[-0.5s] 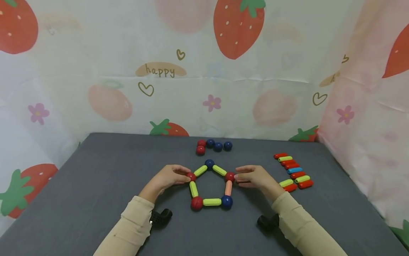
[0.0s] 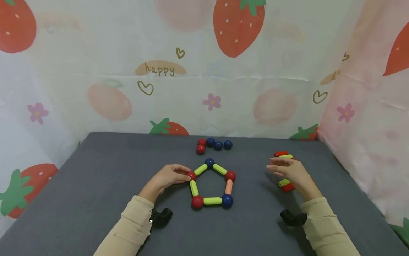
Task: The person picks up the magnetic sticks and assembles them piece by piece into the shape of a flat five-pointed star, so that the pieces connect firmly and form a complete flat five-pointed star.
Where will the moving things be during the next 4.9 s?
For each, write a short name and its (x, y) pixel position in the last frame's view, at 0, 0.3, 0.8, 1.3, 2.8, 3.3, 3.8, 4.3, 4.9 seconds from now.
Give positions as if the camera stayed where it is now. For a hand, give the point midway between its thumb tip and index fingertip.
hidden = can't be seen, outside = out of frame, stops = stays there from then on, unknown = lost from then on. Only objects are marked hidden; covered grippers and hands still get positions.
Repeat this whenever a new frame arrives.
lime green magnetic stick: (284, 183) (284, 183) (285, 182) (281, 184) (247, 196) (243, 200) stops
right hand: (261, 160) (275, 166) (276, 171) (273, 175) (241, 191) (237, 195) (235, 195) (257, 181) (279, 187)

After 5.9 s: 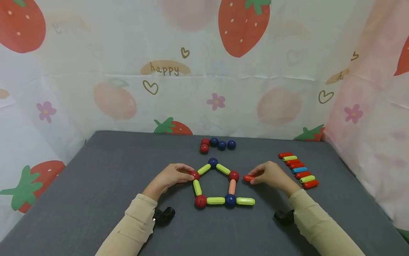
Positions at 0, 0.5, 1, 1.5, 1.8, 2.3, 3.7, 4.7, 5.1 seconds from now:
pentagon frame of magnetic sticks and balls: (215, 184) (215, 184) (215, 182) (217, 183) (220, 183) (221, 181) (222, 176) stops
lime green magnetic stick: (246, 201) (246, 201) (241, 206) (240, 211) (237, 213) (233, 213) (219, 206) stops
red magnetic stick: (250, 178) (246, 178) (249, 184) (252, 190) (253, 195) (253, 197) (245, 203) (238, 203) (239, 203)
left hand: (193, 171) (193, 172) (194, 168) (196, 181) (200, 175) (201, 175) (197, 163) (217, 199) (214, 195)
right hand: (244, 176) (238, 174) (231, 174) (235, 177) (237, 180) (236, 181) (236, 180) (234, 196) (236, 191)

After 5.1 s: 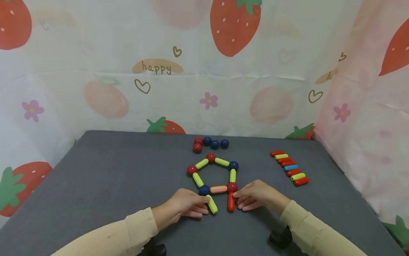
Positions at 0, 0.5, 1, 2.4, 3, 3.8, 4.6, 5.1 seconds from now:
red magnetic ball: (197, 148) (197, 148) (197, 148) (197, 148) (205, 153) (226, 190) (227, 212) (224, 215)
left hand: (207, 194) (200, 187) (190, 166) (191, 165) (191, 165) (189, 168) (207, 195) (209, 196)
right hand: (229, 190) (230, 180) (217, 144) (195, 145) (203, 148) (222, 183) (224, 202) (221, 207)

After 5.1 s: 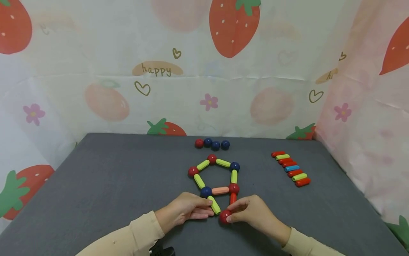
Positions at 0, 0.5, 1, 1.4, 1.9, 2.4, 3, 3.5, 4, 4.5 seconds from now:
lime green magnetic stick: (214, 205) (215, 205) (216, 204) (216, 204) (217, 204) (217, 204) (214, 204) (214, 205) (206, 204) (204, 203)
red magnetic stick: (233, 201) (233, 201) (233, 203) (231, 201) (231, 201) (231, 201) (229, 203) (229, 203) (220, 205) (219, 205)
red magnetic ball: (226, 217) (224, 217) (224, 218) (225, 218) (226, 217) (227, 217) (224, 218) (223, 218) (212, 219) (210, 218)
left hand: (211, 198) (211, 197) (213, 197) (213, 197) (212, 195) (211, 196) (187, 170) (191, 164) (191, 163) (194, 162)
right hand: (222, 209) (220, 210) (231, 194) (227, 195) (227, 195) (228, 194) (232, 181) (232, 163) (228, 165) (228, 167)

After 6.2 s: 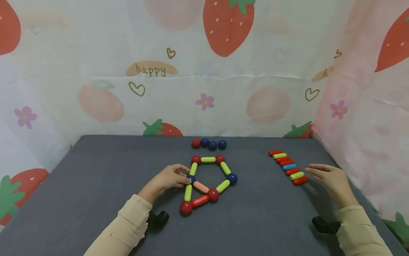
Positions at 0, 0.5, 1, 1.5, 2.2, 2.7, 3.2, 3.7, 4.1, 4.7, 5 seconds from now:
red magnetic ball: (186, 208) (184, 207) (179, 203) stops
red magnetic stick: (300, 181) (300, 181) (299, 182) (294, 185) (254, 186) (227, 196) (222, 201) stops
right hand: (295, 164) (296, 173) (292, 174) (289, 182) (251, 184) (226, 194) (221, 198) (220, 199) (235, 178) (279, 166) (289, 167)

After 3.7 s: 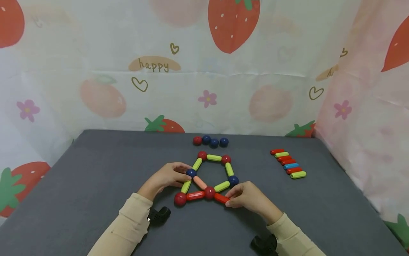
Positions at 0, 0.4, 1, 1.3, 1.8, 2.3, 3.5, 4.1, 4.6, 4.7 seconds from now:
lime green magnetic stick: (298, 174) (298, 174) (298, 174) (297, 175) (297, 175) (296, 175) (268, 187) (246, 194) (240, 192) (240, 192)
right hand: (221, 196) (237, 176) (281, 165) (291, 166) (295, 165) (291, 169) (261, 184) (240, 190) (235, 188) (235, 187)

